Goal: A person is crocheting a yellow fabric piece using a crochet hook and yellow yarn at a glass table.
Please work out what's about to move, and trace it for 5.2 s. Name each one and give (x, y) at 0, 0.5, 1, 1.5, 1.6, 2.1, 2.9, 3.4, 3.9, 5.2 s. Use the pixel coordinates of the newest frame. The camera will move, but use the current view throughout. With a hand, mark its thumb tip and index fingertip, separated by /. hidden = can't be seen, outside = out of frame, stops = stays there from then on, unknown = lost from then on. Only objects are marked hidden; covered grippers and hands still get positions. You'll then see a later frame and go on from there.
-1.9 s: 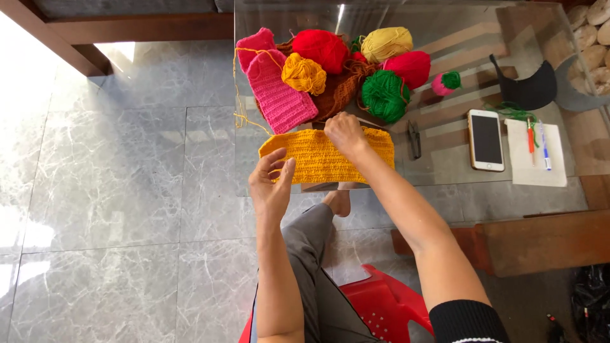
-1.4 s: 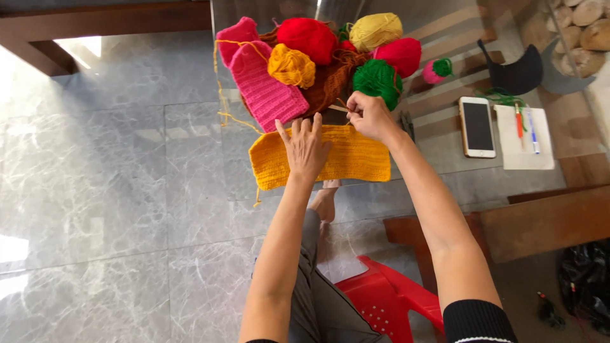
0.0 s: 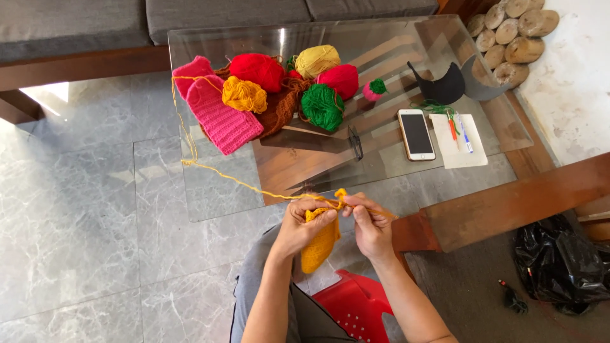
yellow crocheted fabric piece: (320, 238) (330, 247) (333, 249) (340, 244) (344, 236) (356, 229) (369, 231) (348, 246) (362, 232) (353, 236)
gold crochet hook: (368, 209) (380, 210) (375, 202) (377, 204) (384, 203) (392, 205) (409, 216) (398, 229) (410, 237) (397, 247)
left hand: (339, 215)/(338, 209) (339, 225)/(330, 210) (340, 218)/(335, 211) (334, 215)/(332, 207) (324, 209)/(318, 209) (300, 209)/(303, 233) (230, 204)/(205, 191) (331, 218)/(330, 216) (352, 224)/(355, 239) (320, 218)/(336, 205)
right hand: (356, 209)/(346, 199) (370, 205)/(356, 204) (369, 196)/(356, 202) (363, 201)/(357, 203) (367, 200)/(361, 203) (372, 197)/(368, 199) (385, 202)/(382, 205) (380, 219)/(377, 215) (386, 219)/(383, 214) (373, 232)/(372, 224)

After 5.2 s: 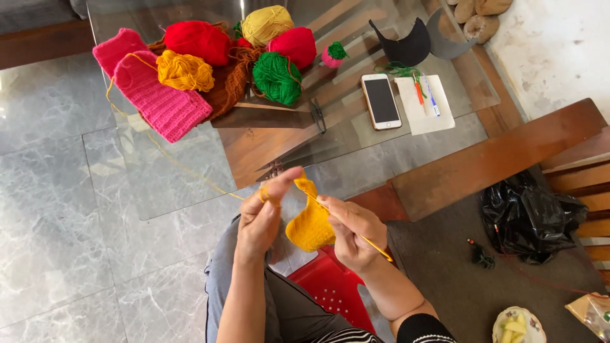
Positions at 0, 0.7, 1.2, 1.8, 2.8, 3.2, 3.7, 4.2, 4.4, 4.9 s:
yellow crocheted fabric piece: (311, 221) (303, 229) (300, 238) (275, 224) (274, 227) (280, 224) (295, 238) (299, 257) (310, 254) (297, 266)
gold crochet hook: (355, 230) (350, 245) (345, 243) (290, 204) (278, 192) (283, 190) (318, 197) (341, 208) (345, 202) (342, 240)
left hand: (273, 206)/(290, 190) (274, 196)/(264, 173) (295, 227)/(286, 173) (271, 183)/(258, 163) (263, 179)/(244, 160) (267, 178)/(243, 159) (296, 196)/(262, 165) (313, 224)/(270, 167) (314, 231)/(270, 167) (320, 228)/(301, 177)
right hand: (330, 215)/(328, 207) (329, 233)/(329, 224) (321, 224)/(316, 216) (371, 142)/(378, 127) (330, 149)/(334, 130) (290, 209)/(288, 168) (308, 195)/(305, 195) (326, 205)/(317, 204) (334, 200)/(324, 202) (328, 230)/(330, 226)

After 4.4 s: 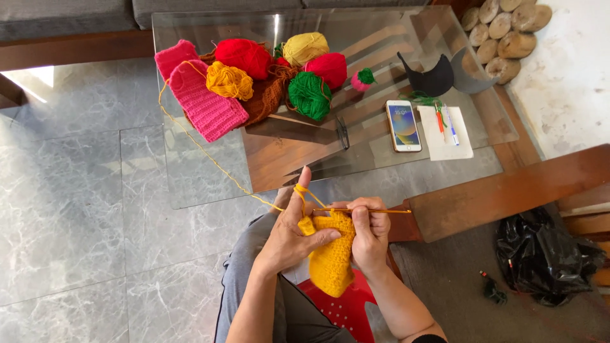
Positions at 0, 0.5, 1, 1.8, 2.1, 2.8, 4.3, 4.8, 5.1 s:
yellow crocheted fabric piece: (332, 255) (319, 265) (307, 265) (308, 247) (312, 248) (301, 259) (304, 261) (294, 264) (295, 266)
gold crochet hook: (369, 211) (365, 244) (367, 209) (368, 240) (347, 243) (368, 253) (345, 240) (371, 238) (373, 231)
left hand: (337, 235)/(303, 170) (344, 232)/(329, 184) (327, 245)/(325, 203) (316, 233)/(318, 225) (316, 217)/(315, 207) (323, 232)/(317, 209) (330, 230)/(284, 176) (324, 238)/(291, 173) (323, 242)/(308, 180)
right hand: (360, 207)/(349, 209) (353, 234)/(354, 230) (368, 210)/(360, 213) (344, 232)/(339, 239) (330, 236)/(329, 232) (352, 250)/(350, 240) (327, 233)/(327, 230) (355, 234)/(341, 237) (367, 231)/(358, 235)

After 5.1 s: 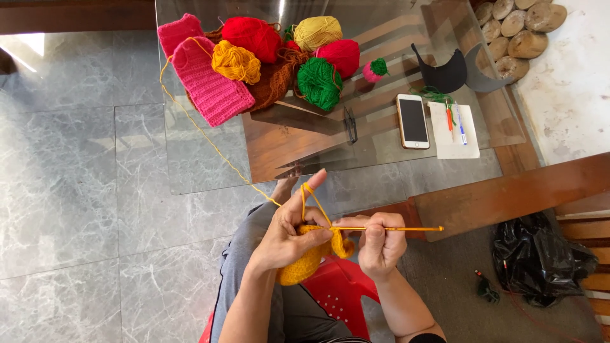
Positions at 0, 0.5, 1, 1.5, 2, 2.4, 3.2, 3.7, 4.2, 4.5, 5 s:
yellow crocheted fabric piece: (305, 259) (319, 252) (309, 257) (309, 254) (309, 260) (308, 274) (328, 242) (334, 245) (331, 250) (316, 253) (316, 252)
gold crochet hook: (388, 229) (375, 227) (367, 228) (380, 228) (387, 236) (386, 231) (369, 219) (370, 226) (379, 202) (379, 199) (385, 211)
left hand: (334, 237)/(322, 172) (343, 227)/(315, 168) (337, 225)/(301, 164) (334, 222)/(312, 167) (324, 236)/(323, 184) (317, 246)/(332, 206) (346, 207)/(319, 173) (340, 212)/(308, 160) (346, 223)/(320, 162) (338, 228)/(317, 166) (330, 223)/(319, 172)
right hand: (382, 228)/(371, 231) (356, 216)/(349, 220) (345, 225)/(337, 216) (364, 227)/(354, 218) (376, 237)/(362, 230) (383, 235)/(366, 232) (352, 212)/(343, 208) (348, 204)/(346, 202) (381, 200)/(367, 200) (385, 197)/(372, 202) (377, 210)/(364, 215)

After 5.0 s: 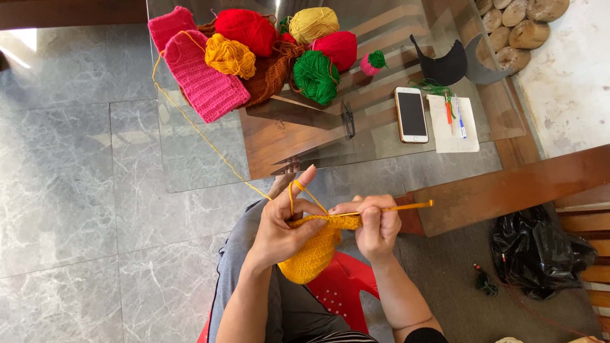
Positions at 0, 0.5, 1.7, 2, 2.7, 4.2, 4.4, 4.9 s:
yellow crocheted fabric piece: (313, 252) (327, 254) (318, 256) (317, 248) (311, 262) (323, 254) (313, 259) (306, 252)
gold crochet hook: (382, 210) (369, 236) (354, 231) (378, 229) (382, 214) (363, 229) (363, 244) (384, 239)
left hand: (326, 222)/(315, 170) (339, 218)/(322, 169) (340, 217)/(319, 168) (331, 217)/(313, 168) (328, 235)/(333, 198) (337, 220)/(306, 171) (342, 229)/(307, 165) (331, 223)/(309, 164)
right hand: (373, 209)/(360, 213) (347, 224)/(343, 215) (336, 220)/(335, 215) (363, 224)/(350, 215) (383, 212)/(368, 218) (340, 219)/(338, 213) (340, 234)/(336, 224) (368, 236)/(354, 225)

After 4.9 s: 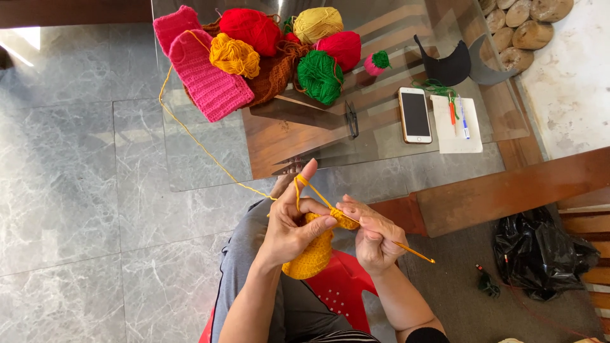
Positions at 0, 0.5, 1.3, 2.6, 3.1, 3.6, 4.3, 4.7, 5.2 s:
yellow crocheted fabric piece: (311, 252) (310, 264) (312, 267) (335, 245) (322, 250) (325, 256) (323, 249) (332, 247) (312, 257)
gold crochet hook: (389, 239) (391, 245) (396, 246) (373, 233) (366, 234) (376, 202) (375, 221) (365, 240) (385, 250)
left hand: (336, 222)/(314, 164) (329, 238)/(323, 178) (323, 235)/(336, 193) (350, 223)/(334, 173) (338, 217)/(320, 167) (341, 229)/(337, 191) (325, 224)/(333, 218) (342, 214)/(332, 182) (332, 225)/(325, 213)
right hand: (373, 236)/(359, 224) (380, 245)/(364, 237) (383, 246)/(370, 239) (357, 223)/(356, 212) (346, 216)/(343, 210) (378, 200)/(365, 203) (373, 217)/(356, 217) (347, 232)/(347, 220) (373, 250)/(363, 236)

